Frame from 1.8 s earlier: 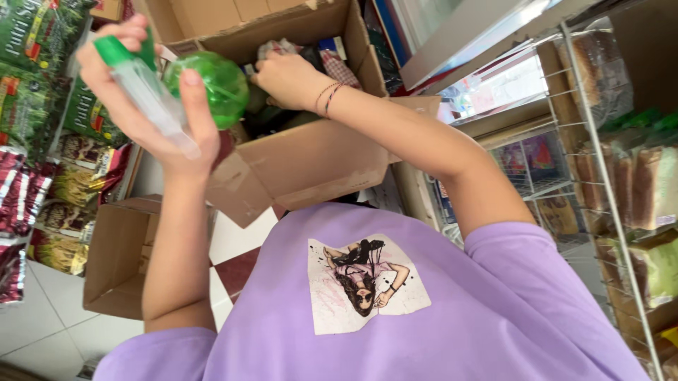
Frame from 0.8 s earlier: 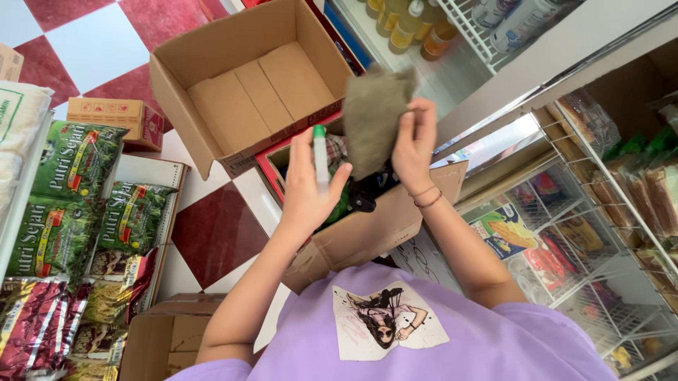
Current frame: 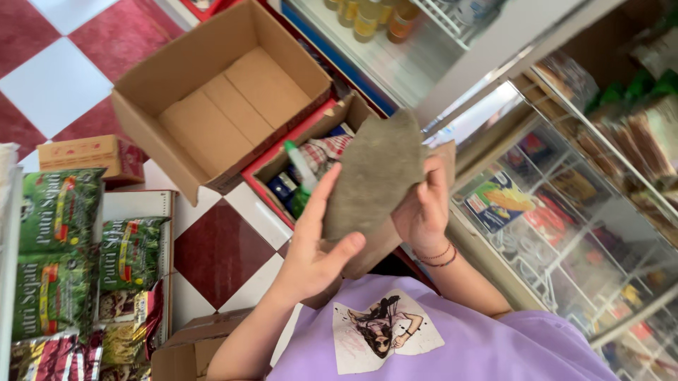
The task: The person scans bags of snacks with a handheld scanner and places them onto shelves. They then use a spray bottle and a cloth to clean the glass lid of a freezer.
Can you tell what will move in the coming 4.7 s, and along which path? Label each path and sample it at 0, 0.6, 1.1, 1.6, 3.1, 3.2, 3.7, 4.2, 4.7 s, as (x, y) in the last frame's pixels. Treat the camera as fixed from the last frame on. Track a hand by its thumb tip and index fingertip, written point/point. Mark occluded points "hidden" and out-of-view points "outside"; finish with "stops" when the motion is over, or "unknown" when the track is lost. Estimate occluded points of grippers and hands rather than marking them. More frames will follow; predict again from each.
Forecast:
olive green cloth: (376, 175) (481, 226) (522, 269) (529, 239) (493, 212) (499, 202) (519, 202) (580, 235) (579, 297)
left hand: (366, 241)/(344, 171) (451, 239)/(445, 214) (500, 249)/(502, 248) (508, 218)/(511, 198) (486, 229)/(495, 201) (494, 219)/(503, 192) (509, 221)/(517, 195) (586, 249)/(597, 219) (572, 313)/(583, 285)
right hand: (430, 182)/(424, 173) (498, 247)/(507, 239) (560, 267)/(567, 253) (566, 259)/(590, 248) (490, 234)/(506, 209) (496, 226)/(513, 199) (514, 228)/(532, 203) (574, 257)/(594, 233) (576, 321)/(593, 301)

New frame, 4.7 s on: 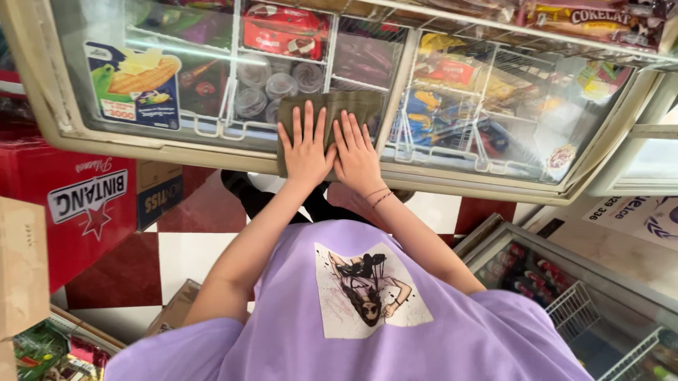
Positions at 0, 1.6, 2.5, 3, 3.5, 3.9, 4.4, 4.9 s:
olive green cloth: (329, 122) (370, 79) (309, 148) (119, 122) (63, 98) (40, 65) (68, 83) (64, 23)
left hand: (335, 144)/(322, 108) (384, 90)/(375, 61) (302, 182)/(301, 150) (155, 161)/(127, 134) (90, 107)/(53, 90) (45, 56)/(20, 34) (97, 92)/(49, 63) (78, 38)/outside
right hand: (335, 154)/(337, 120) (379, 93)/(392, 58) (306, 185)/(310, 160) (149, 160)/(128, 133) (78, 119)/(58, 88) (54, 65)/(22, 43) (109, 124)/(85, 96) (135, 112)/(118, 92)

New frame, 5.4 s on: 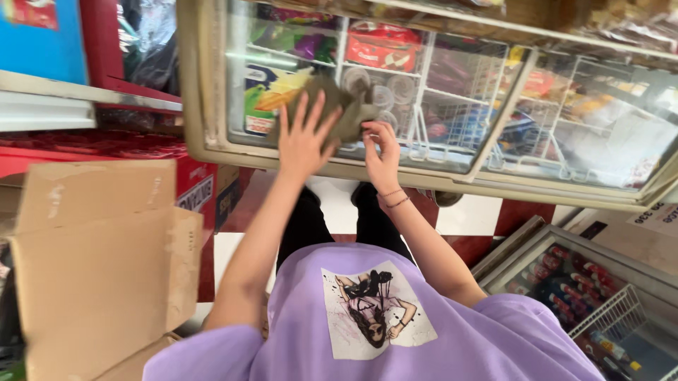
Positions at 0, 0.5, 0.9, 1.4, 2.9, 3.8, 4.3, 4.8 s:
olive green cloth: (326, 111) (447, 151) (492, 84) (563, 82) (589, 159) (677, 101) outside outside
left hand: (334, 133)/(326, 101) (440, 170)/(451, 143) (498, 112)/(505, 85) (558, 105)/(578, 71) (574, 171)/(594, 175) (658, 128)/outside (668, 183)/outside outside
right hand: (367, 136)/(363, 125) (496, 161)/(497, 153) (566, 185)/(576, 176) (586, 172)/(613, 172) (596, 179)/(614, 183) (632, 214)/(642, 222) (632, 222)/(644, 225) (618, 220)/(627, 223)

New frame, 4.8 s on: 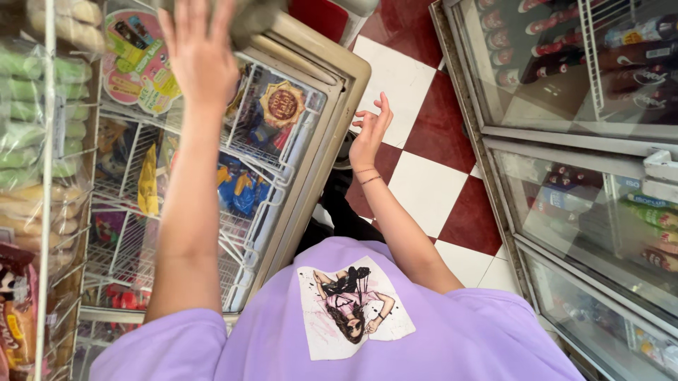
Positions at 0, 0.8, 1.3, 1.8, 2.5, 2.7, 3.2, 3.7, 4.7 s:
olive green cloth: (228, 16) (279, 48) (340, 100) (338, 111) (321, 118) (307, 164) (200, 248) (174, 230) (254, 192)
left hand: (223, 43)/(239, 9) (303, 74)/(291, 44) (329, 151)/(345, 122) (337, 150)/(346, 127) (333, 141)/(334, 117) (311, 200)/(315, 178) (242, 262)/(223, 248) (207, 227)/(184, 210) (269, 196)/(271, 180)
right hand: (369, 113)/(382, 92) (393, 123)/(406, 102) (401, 145)/(411, 126) (401, 162)/(410, 141) (381, 181)/(383, 158) (368, 186)/(367, 164) (307, 228)/(296, 210) (327, 211)/(319, 192) (348, 106)/(339, 83)

